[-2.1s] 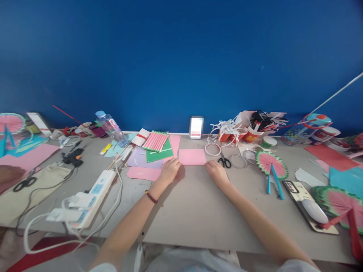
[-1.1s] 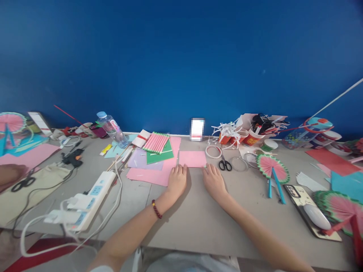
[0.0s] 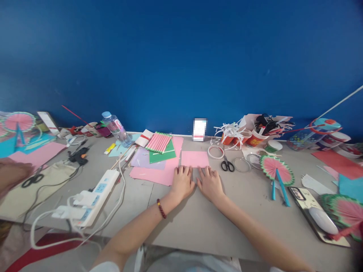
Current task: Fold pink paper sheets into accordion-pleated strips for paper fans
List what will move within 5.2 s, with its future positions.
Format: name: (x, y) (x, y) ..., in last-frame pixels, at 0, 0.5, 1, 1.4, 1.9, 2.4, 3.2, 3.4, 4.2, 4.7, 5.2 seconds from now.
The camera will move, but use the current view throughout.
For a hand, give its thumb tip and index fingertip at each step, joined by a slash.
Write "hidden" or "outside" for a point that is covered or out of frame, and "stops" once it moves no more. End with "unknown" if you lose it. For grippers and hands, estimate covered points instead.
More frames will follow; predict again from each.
pink paper sheet with green edges: (195, 159) (194, 159) (195, 159) (195, 158) (195, 159) (195, 161) (196, 189) (198, 184) (198, 178) stops
left hand: (192, 179)/(193, 166) (191, 177)/(192, 166) (184, 167)/(186, 165) (183, 166)/(184, 167) (182, 162)/(183, 165) (186, 162)/(186, 166) (196, 178)/(198, 183) (192, 175)/(195, 174) (189, 167)/(187, 169) (188, 165)/(186, 168) (188, 164)/(186, 169)
right hand: (198, 178)/(199, 167) (198, 177)/(202, 166) (210, 170)/(206, 167) (208, 167)/(205, 165) (210, 165)/(208, 166) (205, 171)/(203, 173) (204, 168)/(200, 169) (206, 167)/(205, 169) stops

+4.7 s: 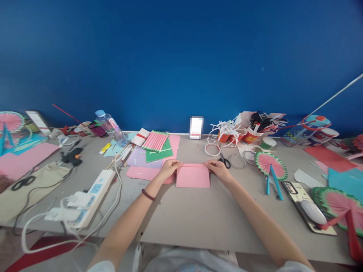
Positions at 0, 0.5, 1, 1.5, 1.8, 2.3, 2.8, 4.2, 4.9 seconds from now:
pink paper sheet with green edges: (193, 175) (193, 176) (193, 176) (195, 175) (195, 174) (191, 173) (191, 172) (193, 158) (193, 158)

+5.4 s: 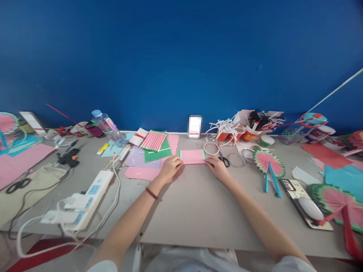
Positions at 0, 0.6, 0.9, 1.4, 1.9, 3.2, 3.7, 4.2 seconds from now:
pink paper sheet with green edges: (192, 157) (192, 157) (192, 157) (192, 157) (192, 157) (193, 156) (198, 163) (201, 161)
left hand: (183, 163)/(182, 166) (183, 163)/(183, 166) (182, 164)/(183, 167) (188, 172)/(186, 164) (187, 174)/(187, 165) (189, 168)/(190, 165) (197, 163)/(202, 163) (197, 158)/(201, 153)
right hand: (206, 162)/(203, 162) (206, 162)/(204, 164) (207, 163)/(204, 164) (207, 164)/(205, 166) (208, 167)/(205, 168) (206, 162)/(204, 162) (201, 163)/(200, 162) (205, 154)/(201, 155)

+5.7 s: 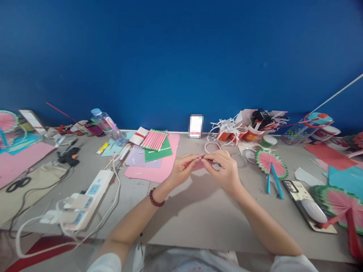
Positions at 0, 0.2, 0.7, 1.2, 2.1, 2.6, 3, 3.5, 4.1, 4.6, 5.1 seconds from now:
pink paper sheet with green edges: (199, 166) (199, 168) (201, 165) (199, 170) (199, 176) (202, 175) (202, 175) (205, 174) (207, 169) (210, 171) (208, 168)
left hand: (198, 160)/(205, 157) (198, 160)/(205, 158) (198, 160)/(204, 160) (200, 159)/(204, 159) (201, 160)/(204, 163) (205, 164)/(204, 170) (203, 163)/(198, 173) (204, 164)/(195, 172) (204, 164)/(197, 173) (203, 169)/(196, 175) (200, 167)/(193, 174)
right hand: (205, 159)/(202, 161) (205, 159)/(205, 162) (204, 158)/(202, 158) (208, 152)/(207, 154) (203, 155)/(201, 154) (205, 154)/(208, 158) (205, 154)/(209, 158) (208, 151)/(211, 156) (212, 148)/(214, 152) stops

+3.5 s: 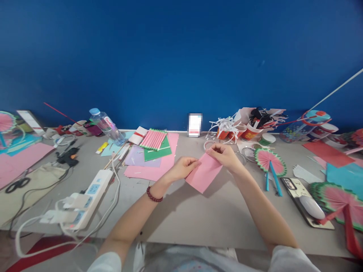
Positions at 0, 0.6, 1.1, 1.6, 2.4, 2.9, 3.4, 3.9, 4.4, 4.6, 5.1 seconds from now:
pink paper sheet with green edges: (204, 172) (206, 167) (209, 169) (207, 166) (209, 165) (203, 166) (208, 153) (195, 160) (196, 166) (194, 167) (190, 173)
left hand: (203, 162)/(194, 170) (203, 162)/(196, 171) (202, 167)/(195, 173) (199, 165)/(192, 173) (197, 166)/(202, 167) (198, 161)/(195, 168) (191, 151)/(192, 147) (191, 158)/(194, 157) (190, 160)/(192, 157) (189, 160)/(192, 158) (192, 160)/(190, 168)
right hand: (206, 149)/(210, 154) (210, 146)/(213, 150) (211, 145)/(214, 149) (211, 145)/(215, 150) (214, 144)/(219, 148) (209, 147)/(213, 151) (212, 145)/(215, 149) (202, 151)/(202, 147) (204, 152)/(204, 152) (203, 152)/(203, 153) (197, 156)/(197, 158)

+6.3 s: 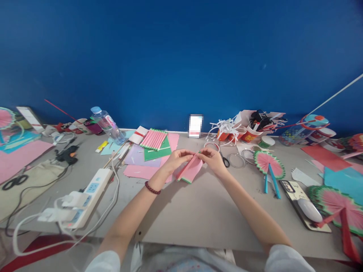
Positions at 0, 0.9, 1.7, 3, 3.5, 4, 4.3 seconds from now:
pink paper sheet with green edges: (191, 169) (191, 163) (197, 156) (197, 171) (196, 167) (197, 162) (197, 161)
left hand: (194, 156)/(195, 154) (196, 154)/(200, 150) (197, 157)/(202, 151) (195, 162)/(191, 166) (193, 157)/(192, 159) (191, 156)/(190, 157) (190, 156)/(188, 157)
right hand: (196, 154)/(199, 155) (197, 157)/(198, 155) (199, 155)/(201, 153) (201, 153)/(200, 153) (203, 151)/(201, 151) (206, 148)/(205, 148) (206, 147)/(207, 149)

